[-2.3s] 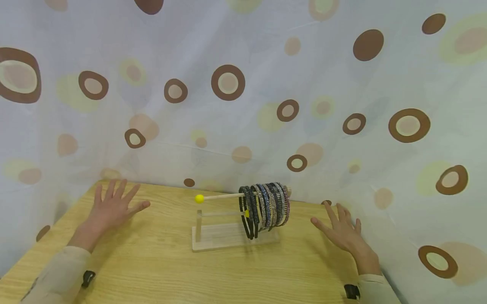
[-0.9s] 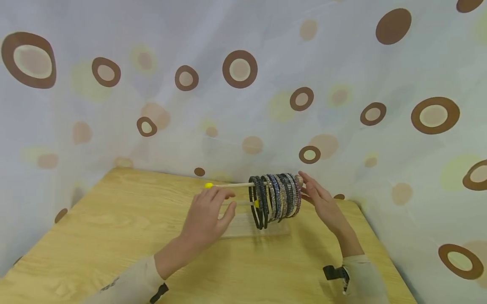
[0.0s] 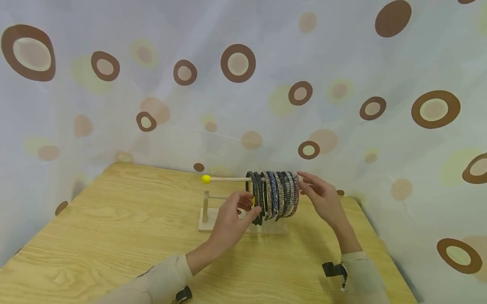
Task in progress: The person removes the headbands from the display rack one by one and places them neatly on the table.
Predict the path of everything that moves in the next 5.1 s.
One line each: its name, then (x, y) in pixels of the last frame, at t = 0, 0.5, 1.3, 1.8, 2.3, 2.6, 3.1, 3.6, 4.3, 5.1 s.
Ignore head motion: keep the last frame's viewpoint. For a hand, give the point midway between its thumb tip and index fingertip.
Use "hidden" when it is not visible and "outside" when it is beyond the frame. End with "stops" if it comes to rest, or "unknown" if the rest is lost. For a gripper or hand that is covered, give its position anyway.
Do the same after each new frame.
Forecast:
black toothed headband: (250, 194) (244, 191) (225, 176) (220, 169) (217, 169) (212, 164) (187, 161) (156, 161) (127, 169) (125, 172)
left hand: (262, 199) (256, 194) (234, 179) (219, 173) (213, 174) (205, 171) (180, 163) (150, 161) (122, 169) (117, 169)
right hand: (303, 178) (303, 178) (309, 176) (314, 176) stops

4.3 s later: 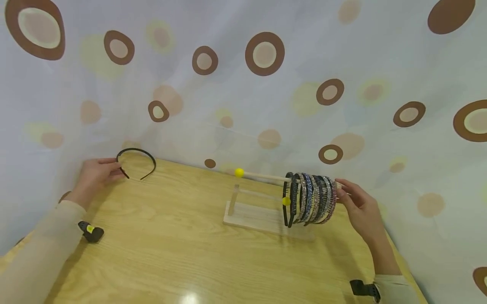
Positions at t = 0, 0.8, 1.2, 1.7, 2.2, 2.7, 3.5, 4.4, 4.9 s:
dark decorated toothed headband: (288, 199) (288, 199) (288, 199) (288, 199) (288, 199) (299, 203) (293, 194) (285, 172) (277, 157)
left hand: (130, 161) (125, 160) (144, 152) (223, 176) (280, 192) (304, 192) (296, 188) (283, 171) (274, 159)

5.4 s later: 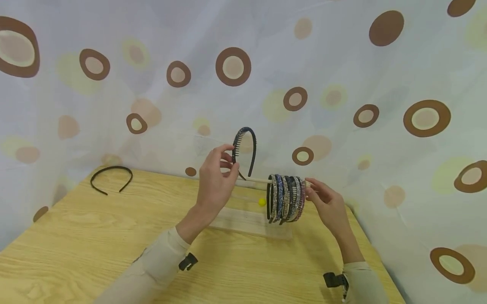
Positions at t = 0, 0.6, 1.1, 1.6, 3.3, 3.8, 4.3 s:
dark decorated toothed headband: (244, 152) (223, 139) (187, 151) (149, 180) hidden hidden (93, 214)
left hand: (242, 156) (217, 145) (178, 150) (141, 171) unknown

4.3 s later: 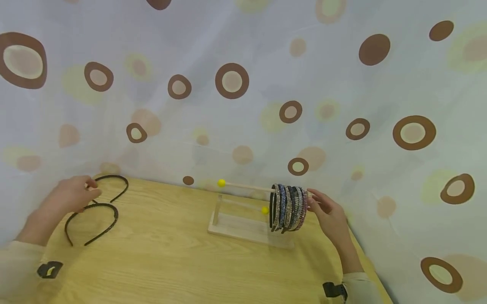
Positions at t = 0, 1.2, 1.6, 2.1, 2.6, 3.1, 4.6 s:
silver rhinestone headband: (276, 208) (276, 207) (276, 207) (276, 206) (267, 193) (263, 177) (216, 153)
left hand: (112, 188) (278, 200) (284, 209) (282, 209) (272, 198) (263, 183) (206, 157)

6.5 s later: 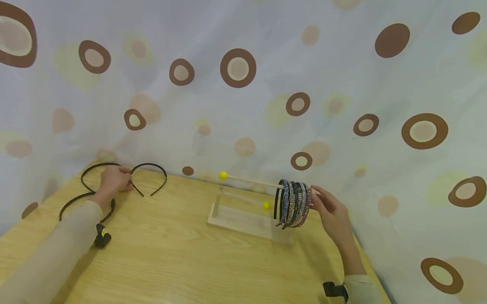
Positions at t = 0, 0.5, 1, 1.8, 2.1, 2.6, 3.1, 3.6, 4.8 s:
blue rhinestone headband: (283, 202) (283, 202) (283, 202) (283, 202) (283, 202) (283, 202) (283, 201) (282, 198) (275, 180)

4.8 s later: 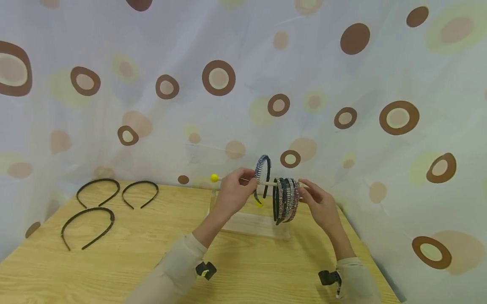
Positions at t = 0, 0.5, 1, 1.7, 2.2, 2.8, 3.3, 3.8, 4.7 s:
blue rhinestone headband: (263, 177) (253, 168) (222, 160) (176, 173) (147, 212) (135, 226) stops
left hand: (262, 176) (244, 165) (211, 154) (164, 164) (143, 192) (133, 209) (130, 207) (148, 196) (232, 210)

